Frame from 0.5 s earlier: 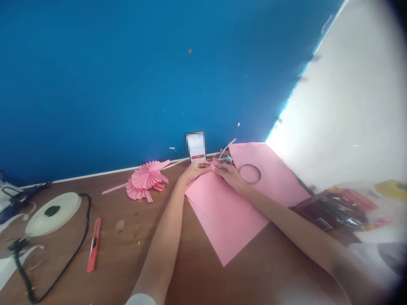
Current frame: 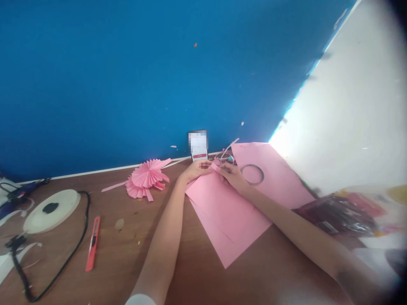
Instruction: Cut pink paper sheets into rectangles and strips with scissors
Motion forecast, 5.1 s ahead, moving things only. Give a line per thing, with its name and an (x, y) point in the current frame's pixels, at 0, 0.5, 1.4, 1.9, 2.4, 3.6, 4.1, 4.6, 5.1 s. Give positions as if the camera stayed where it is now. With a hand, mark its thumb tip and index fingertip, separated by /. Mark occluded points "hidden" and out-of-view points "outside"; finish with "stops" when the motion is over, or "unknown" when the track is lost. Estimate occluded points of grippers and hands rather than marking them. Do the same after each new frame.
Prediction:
left hand: (213, 171)/(216, 164) (213, 169)/(215, 163) (213, 169)/(215, 163) (212, 167)/(214, 164) (212, 168)/(214, 165) (211, 166)/(210, 164) (208, 165)/(209, 151) (206, 165)/(201, 148) (206, 164)/(202, 148)
right hand: (219, 167)/(220, 171) (217, 168)/(221, 175) (218, 167)/(222, 175) (217, 168)/(220, 174) (220, 172)/(220, 169) (228, 179)/(230, 185) (229, 180)/(225, 174) (228, 180)/(221, 172) (228, 180)/(224, 179)

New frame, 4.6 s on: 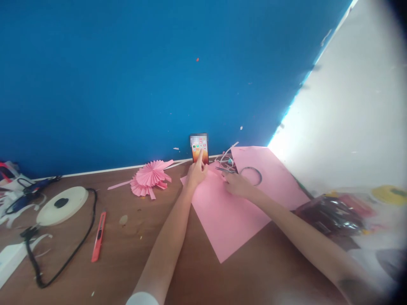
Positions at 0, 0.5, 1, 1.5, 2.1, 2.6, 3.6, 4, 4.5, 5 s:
left hand: (206, 167)/(202, 151) (206, 166)/(203, 151) (207, 166)/(204, 151) (204, 167)/(206, 153) (209, 168)/(212, 164) (224, 177)/(226, 164) (227, 184)/(228, 176) (226, 184)/(227, 175) (223, 176)/(226, 177) (220, 175)/(225, 174)
right hand: (227, 182)/(221, 174) (227, 182)/(223, 181) (227, 182)/(224, 181) (227, 183)/(224, 181) (223, 179)/(224, 180) (225, 174)/(227, 177) (227, 164)/(229, 168) (227, 161)/(227, 166) (229, 158)/(228, 163) (234, 165)/(234, 168)

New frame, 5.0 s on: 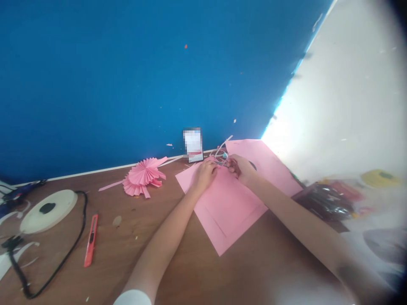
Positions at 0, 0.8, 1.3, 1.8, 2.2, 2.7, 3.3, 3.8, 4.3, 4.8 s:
narrow pink paper strip: (231, 175) (232, 174) (233, 179) (235, 183) stops
right hand: (229, 159)/(230, 161) (235, 172)/(237, 178) (238, 180)/(239, 186) (239, 186)/(241, 194) (244, 191)/(248, 202) (245, 192)/(253, 200) (246, 193)/(253, 200) (245, 193)/(254, 201) (246, 193)/(254, 202) (246, 193)/(255, 205)

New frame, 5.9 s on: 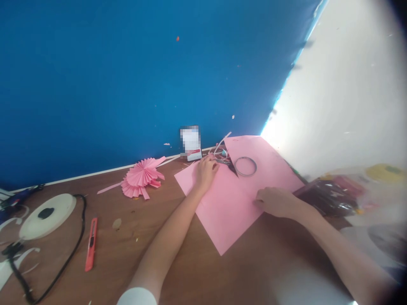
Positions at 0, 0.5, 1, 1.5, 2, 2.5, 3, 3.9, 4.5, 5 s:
small pink paper sheet: (217, 192) (216, 191) (214, 193) (199, 184) (196, 185) (194, 186) (194, 185) (191, 185) (172, 167) (181, 167)
narrow pink paper strip: (235, 182) (233, 180) (230, 178) (210, 165) hidden hidden hidden hidden hidden hidden
left hand: (218, 165)/(218, 166) (212, 166)/(220, 163) (217, 169)/(225, 172) (187, 163)/(192, 165) (200, 168)/(201, 167) (194, 168)/(192, 170) (194, 168)/(193, 170) (183, 164)/(190, 162) (179, 138)/(187, 146) (176, 133)/(177, 145)
right hand: (257, 200)/(261, 204) (238, 184)/(244, 186) (235, 187)/(240, 189) (227, 177)/(232, 182) (216, 164)/(217, 166) (214, 160)/(213, 162) (210, 160)/(212, 163) (209, 148)/(207, 149) (200, 158)/(204, 162) (205, 142)/(203, 154)

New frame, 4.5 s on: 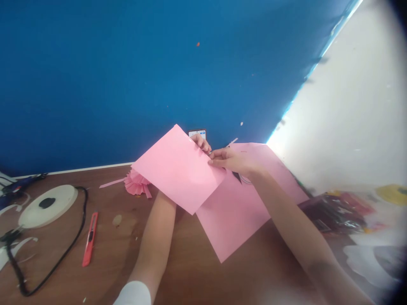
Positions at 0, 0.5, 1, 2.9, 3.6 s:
small pink paper sheet: (181, 168) (188, 169) (168, 167) (185, 177) (186, 179)
black-handled scissors: (236, 175) (236, 175) hidden (232, 167) (232, 166)
left hand: (190, 140)/(196, 149) (186, 134)/(186, 146) (172, 132)/(180, 142) (194, 157)/(201, 167) (193, 158)/(199, 168)
right hand: (209, 161)/(212, 165) (215, 146)/(211, 157) (206, 165)/(208, 168) (242, 173)/(235, 165) (240, 168)/(236, 166)

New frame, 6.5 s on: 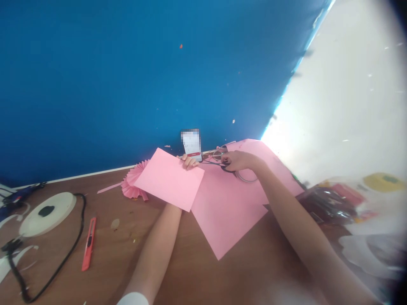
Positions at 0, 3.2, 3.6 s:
right hand: (226, 170)/(224, 165) (217, 177)/(216, 176) (215, 177)/(214, 176)

